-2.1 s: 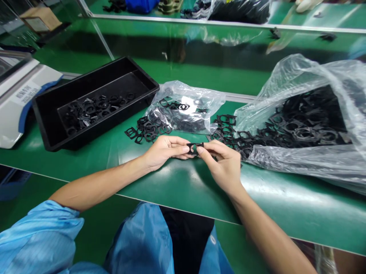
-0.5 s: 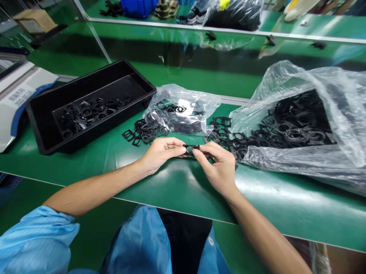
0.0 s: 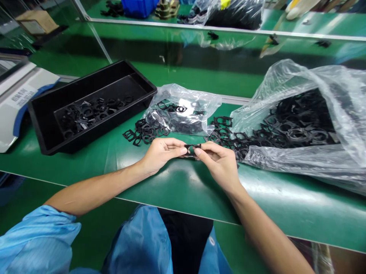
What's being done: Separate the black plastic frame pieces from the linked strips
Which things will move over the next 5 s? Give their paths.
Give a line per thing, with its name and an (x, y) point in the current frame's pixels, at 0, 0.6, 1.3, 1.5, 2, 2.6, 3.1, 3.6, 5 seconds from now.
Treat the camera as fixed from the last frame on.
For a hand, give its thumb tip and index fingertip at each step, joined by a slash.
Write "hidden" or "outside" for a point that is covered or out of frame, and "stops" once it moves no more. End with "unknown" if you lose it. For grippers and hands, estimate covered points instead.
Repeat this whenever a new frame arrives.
left hand: (190, 150)/(185, 147) (191, 148)/(187, 147) (191, 153)/(188, 148) (191, 154)/(190, 148) (192, 152)/(189, 148) (190, 151)/(188, 146) (187, 155)/(196, 149) (190, 153)/(185, 148) (192, 154)/(187, 149)
right hand: (193, 149)/(193, 152) (194, 150)/(194, 155) (194, 148)/(197, 153) (192, 148)/(196, 154) (195, 148)/(195, 154) (194, 148)/(195, 153) (186, 152)/(191, 161) (187, 153)/(191, 157) (189, 149)/(195, 157)

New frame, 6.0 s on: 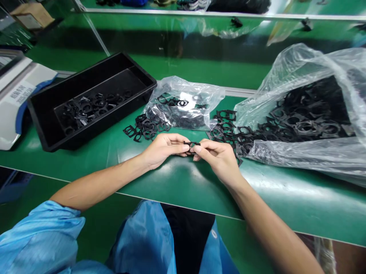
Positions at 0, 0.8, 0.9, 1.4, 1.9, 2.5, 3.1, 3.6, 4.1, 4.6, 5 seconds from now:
left hand: (193, 148)/(189, 144) (192, 147)/(188, 144) (192, 147)/(188, 143) (192, 147)/(189, 144) (191, 144)/(189, 142) (190, 144)/(186, 142) (190, 147)/(183, 142) (190, 148)/(185, 143) (192, 151)/(185, 146) (193, 152)/(185, 147) (195, 156)/(188, 151)
right hand: (192, 147)/(196, 158) (193, 147)/(196, 155) (192, 147)/(195, 152) (196, 146)/(195, 144) (196, 145)/(197, 151) (193, 151)/(195, 143) (193, 158)/(193, 145) (193, 155)/(195, 145) (193, 153)/(196, 146) (195, 150)/(198, 145) (194, 150)/(198, 147)

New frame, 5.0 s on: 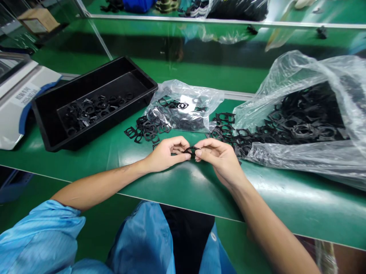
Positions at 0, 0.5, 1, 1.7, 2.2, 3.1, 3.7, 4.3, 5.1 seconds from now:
left hand: (194, 157)/(187, 152) (195, 159)/(188, 155) (191, 149)/(188, 144) (193, 146)/(188, 144) (193, 151)/(188, 146) (194, 150)/(187, 150) (195, 151)/(187, 153) (195, 153)/(188, 154) (190, 146)/(191, 144)
right hand: (193, 151)/(197, 148) (194, 150)/(198, 147) (192, 149)/(198, 148) (191, 151)/(196, 148) (190, 148)/(195, 153) (190, 147)/(199, 157) (189, 150)/(195, 156) (190, 146)/(195, 155) (193, 149)/(194, 149)

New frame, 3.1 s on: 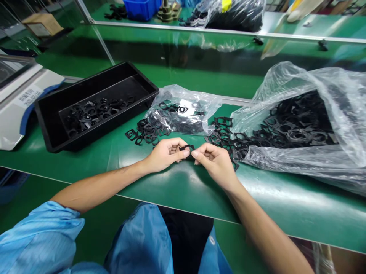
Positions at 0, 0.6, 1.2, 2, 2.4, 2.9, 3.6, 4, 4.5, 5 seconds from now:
left hand: (194, 152)/(186, 152) (194, 154)/(187, 155) (195, 155)/(187, 157) (190, 149)/(191, 147) (189, 149)/(190, 146) (190, 152)/(190, 148) (188, 149)/(184, 148) (189, 152)/(187, 149) (192, 161)/(191, 157) (191, 158)/(191, 158)
right hand: (190, 150)/(198, 160) (188, 152)/(194, 158) (190, 149)/(195, 158) (192, 151)/(194, 151) (190, 159)/(190, 150) (194, 152)/(191, 153) (190, 156)/(188, 153) (194, 151)/(190, 148) (195, 148)/(197, 157) (193, 147)/(196, 163)

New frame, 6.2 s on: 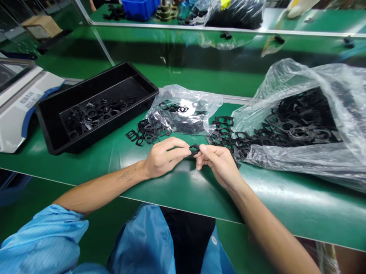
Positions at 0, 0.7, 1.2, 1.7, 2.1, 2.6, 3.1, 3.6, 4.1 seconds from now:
black plastic frame piece with round opening: (194, 150) (192, 147) (186, 158) (86, 99) hidden hidden hidden hidden hidden
black plastic square frame piece: hidden hidden hidden (159, 150) (159, 150) (147, 137) (181, 142) (185, 145) (185, 149)
black plastic frame piece: hidden hidden hidden hidden hidden hidden hidden (212, 143) (220, 137)
left hand: (186, 153)/(190, 155) (185, 146)/(185, 146) (182, 158)/(180, 158) (94, 97)/(96, 96) (155, 145)/(150, 125) (146, 135)/(151, 131) (179, 138)/(177, 144) (185, 145)/(190, 144) (184, 146)/(187, 144)
right hand: (199, 143)/(196, 158) (206, 142)/(194, 160) (209, 139)/(196, 154) (205, 144)/(195, 154) (200, 143)/(192, 154) (196, 142)/(191, 154) (178, 173)/(179, 171) (207, 142)/(208, 141) (214, 138)/(216, 141)

